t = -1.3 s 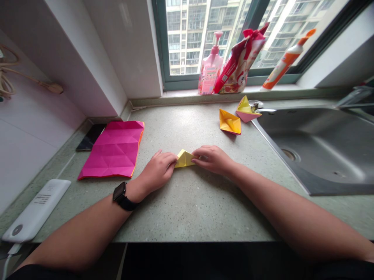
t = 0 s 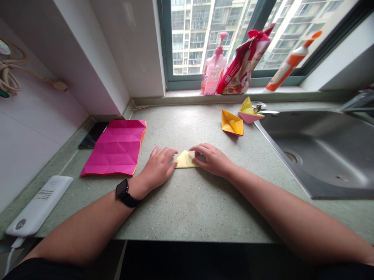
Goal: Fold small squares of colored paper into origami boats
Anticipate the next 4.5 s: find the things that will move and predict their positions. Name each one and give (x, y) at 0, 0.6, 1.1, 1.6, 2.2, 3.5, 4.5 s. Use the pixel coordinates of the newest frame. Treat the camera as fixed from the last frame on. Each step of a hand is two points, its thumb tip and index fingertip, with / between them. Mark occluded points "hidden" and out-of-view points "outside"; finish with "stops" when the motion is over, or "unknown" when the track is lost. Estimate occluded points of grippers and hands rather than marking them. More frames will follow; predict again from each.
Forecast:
left hand: (175, 162)/(178, 155) (179, 168)/(188, 166) (185, 179)/(192, 168) (200, 189)/(197, 166) (207, 193)/(203, 165) (184, 162)/(180, 150) (179, 161)/(181, 147)

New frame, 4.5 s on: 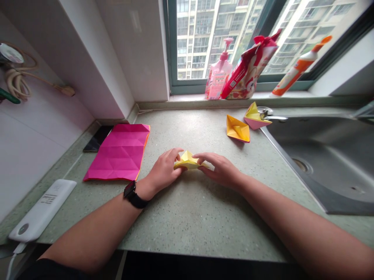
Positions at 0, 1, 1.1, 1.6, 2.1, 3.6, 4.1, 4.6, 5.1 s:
pale yellow origami paper: (188, 161) (191, 168) (191, 170) (195, 161) (194, 160) (194, 163) (194, 168) stops
left hand: (182, 168)/(185, 153) (192, 168)/(192, 171) (194, 171)/(192, 172) (190, 166)/(186, 168) (187, 159)/(178, 164) (191, 173)/(199, 162) (194, 176)/(199, 164) (193, 178)/(196, 159) (194, 177)/(198, 158)
right hand: (201, 166)/(192, 160) (198, 168)/(194, 172) (198, 170)/(195, 172) (202, 160)/(197, 160) (204, 167)/(198, 163) (195, 173)/(197, 159) (195, 181)/(195, 163) (195, 179)/(196, 163) (196, 178)/(197, 164)

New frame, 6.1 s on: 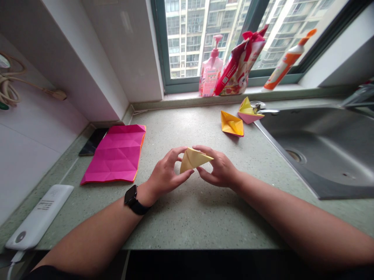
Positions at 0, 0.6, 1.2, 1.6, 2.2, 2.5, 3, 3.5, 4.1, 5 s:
pale yellow origami paper: (193, 159) (197, 157) (198, 164) (192, 161) (190, 164) (195, 165) (192, 167) (195, 170) (198, 174) (197, 171)
left hand: (191, 172)/(188, 150) (193, 172)/(188, 150) (185, 172)/(197, 157) (181, 164)/(190, 156) (191, 167)/(192, 167) (192, 171)/(193, 173) (185, 166)/(189, 166) (190, 170)/(191, 169) (190, 170)/(190, 170) (189, 167)/(189, 165)
right hand: (198, 168)/(192, 149) (203, 164)/(194, 144) (198, 163)/(194, 150) (202, 167)/(192, 154) (193, 165)/(191, 167) (194, 164)/(188, 160) (196, 162)/(194, 164) (194, 165)/(193, 168) stops

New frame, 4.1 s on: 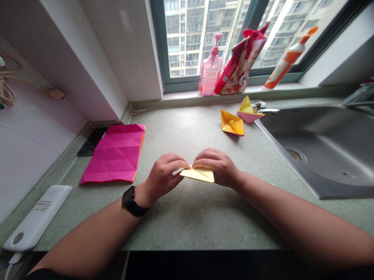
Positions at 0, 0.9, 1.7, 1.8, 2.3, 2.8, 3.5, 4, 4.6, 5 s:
pale yellow origami paper: (198, 174) (197, 171) (197, 176) (196, 175) (191, 168) (191, 162) (189, 163) stops
left hand: (190, 169)/(190, 170) (189, 167)/(189, 165) (190, 170)/(191, 172) (190, 170)/(191, 172) (191, 168)/(190, 170) (192, 167)/(191, 167) (188, 165)/(188, 162) (185, 163)/(188, 162) (186, 164)/(187, 163) (179, 160)/(185, 161)
right hand: (195, 167)/(193, 170) (196, 165)/(194, 168) (197, 165)/(193, 171) (197, 165)/(194, 171) (195, 167)/(192, 170) (196, 163)/(197, 169) (193, 165)/(193, 168) (194, 165)/(188, 166) (193, 165)/(183, 162) (194, 163)/(184, 159)

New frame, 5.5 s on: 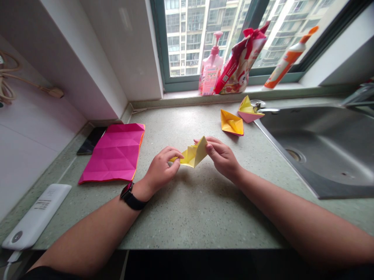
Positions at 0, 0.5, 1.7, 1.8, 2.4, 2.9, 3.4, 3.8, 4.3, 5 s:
pale yellow origami paper: (191, 155) (199, 148) (193, 155) (194, 156) (186, 166) (185, 167) (184, 170) stops
left hand: (177, 160)/(184, 161) (185, 161)/(186, 163) (184, 162)/(180, 153) (184, 161)/(182, 159) (184, 166)/(191, 156) (188, 173)/(194, 160) (186, 171)/(192, 159) (184, 168)/(189, 156) (185, 169)/(189, 157) (187, 164)/(176, 157)
right hand: (205, 147)/(192, 146) (215, 138)/(200, 139) (196, 158)/(193, 159) (196, 159)/(193, 160) (193, 157)/(200, 163) (195, 156)/(192, 156) (193, 166)/(191, 168) (191, 179)/(190, 184) (190, 177)/(196, 183) (198, 154)/(191, 150)

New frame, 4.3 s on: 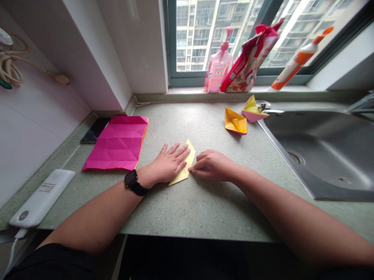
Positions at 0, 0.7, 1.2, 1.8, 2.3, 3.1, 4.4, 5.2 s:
pale yellow origami paper: (185, 165) (184, 163) (189, 152) (187, 151) (187, 149) (186, 148) (183, 154) (182, 153)
left hand: (186, 164)/(191, 152) (188, 159)/(178, 151) (182, 161)/(183, 162) (177, 156)/(181, 158) (174, 152)/(176, 155) (170, 150)/(174, 151) (165, 151)/(172, 135) (166, 146)/(167, 140)
right hand: (191, 171)/(196, 177) (200, 149)/(194, 145) (207, 141)/(207, 124) (200, 150)/(199, 154) (204, 142)/(202, 151) (202, 144)/(201, 151) (205, 151)/(197, 147) (204, 151)/(197, 148)

